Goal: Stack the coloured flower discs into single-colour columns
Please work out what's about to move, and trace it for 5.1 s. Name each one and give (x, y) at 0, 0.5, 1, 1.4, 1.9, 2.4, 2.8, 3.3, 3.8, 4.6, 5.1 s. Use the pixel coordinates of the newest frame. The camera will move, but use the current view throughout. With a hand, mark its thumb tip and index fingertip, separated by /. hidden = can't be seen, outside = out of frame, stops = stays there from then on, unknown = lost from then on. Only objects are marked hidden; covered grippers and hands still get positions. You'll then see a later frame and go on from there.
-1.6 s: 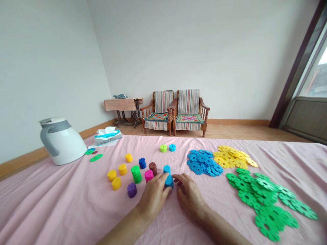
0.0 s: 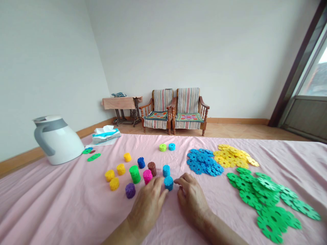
pile of large green flower discs: (267, 200) (267, 200) (267, 200) (267, 200) (267, 200) (267, 200) (267, 200) (267, 200) (267, 200) (273, 196) (281, 203)
left hand: (163, 190)/(169, 182) (165, 190)/(168, 190) (164, 190)/(169, 181) (165, 188)/(170, 178) (178, 203)/(178, 209) (185, 219)/(182, 221) (215, 239)/(204, 229) (203, 227)/(199, 224) unknown
right hand: (183, 190)/(173, 187) (182, 191)/(172, 190) (183, 190)/(173, 186) (183, 190)/(172, 187) (184, 188)/(174, 185) (201, 184)/(192, 181) (210, 187)/(200, 183) (192, 160)/(192, 152) (190, 165)/(190, 156) (228, 180)/(228, 175) (246, 180)/(245, 178)

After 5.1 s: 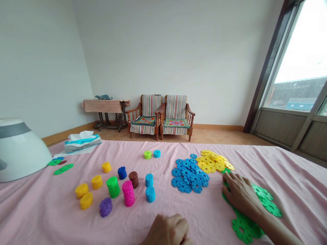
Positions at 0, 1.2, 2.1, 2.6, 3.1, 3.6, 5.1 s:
pile of large blue flower discs: (190, 175) (188, 179) (193, 203) stops
pile of large green flower discs: (251, 205) (252, 196) stops
large blue flower disc: hidden hidden (156, 180) (156, 180) (156, 180) (156, 180) (163, 172)
left hand: (183, 240)/(181, 241) (189, 239)/(182, 236) (187, 237)/(183, 233) (191, 228)/(185, 203) (186, 219)/(185, 209) (187, 218)/(184, 211) unknown
right hand: (224, 185)/(224, 184) (178, 171)/(180, 164) (183, 172)/(179, 165) (184, 177)/(177, 179) (173, 166)/(177, 157) (174, 164)/(176, 158) (166, 167)/(165, 166)

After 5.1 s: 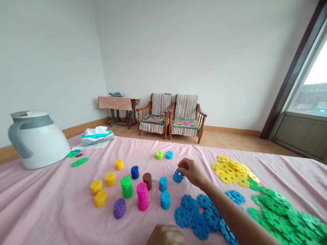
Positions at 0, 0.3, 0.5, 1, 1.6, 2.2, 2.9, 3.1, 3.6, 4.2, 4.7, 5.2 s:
pile of large blue flower discs: (209, 215) (209, 215) (209, 215) (209, 215) (209, 215) (209, 215) (227, 222) (226, 222) (226, 222) (226, 222) (231, 226) (231, 219)
large blue flower disc: (178, 176) (178, 178) (178, 178) (181, 178) (182, 176) (197, 180) (195, 180) (195, 180) hidden hidden hidden hidden
large blue flower disc: hidden hidden hidden hidden hidden hidden (205, 178) (198, 175) (195, 179) stops
right hand: (181, 170)/(179, 169) (192, 171)/(190, 172) (205, 187)/(203, 190) (220, 190)/(215, 190) (221, 190)/(215, 190) (222, 189)/(216, 189) (206, 176)/(205, 177) (199, 171)/(198, 173) (205, 172)/(203, 175) (220, 205)/(214, 196) (221, 204)/(214, 197) (190, 213)/(174, 192)

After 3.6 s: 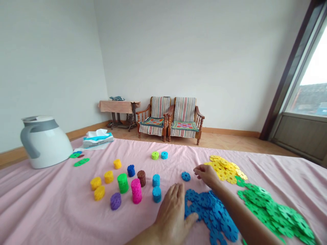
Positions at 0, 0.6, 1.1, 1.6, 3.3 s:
left hand: (193, 216)/(184, 186) (197, 240)/(187, 198) (189, 240)/(188, 200) (150, 228)/(148, 190) outside
right hand: (195, 170)/(194, 173) (205, 199)/(201, 191) (206, 197)/(200, 192) (177, 205)/(164, 188) (165, 203)/(161, 177)

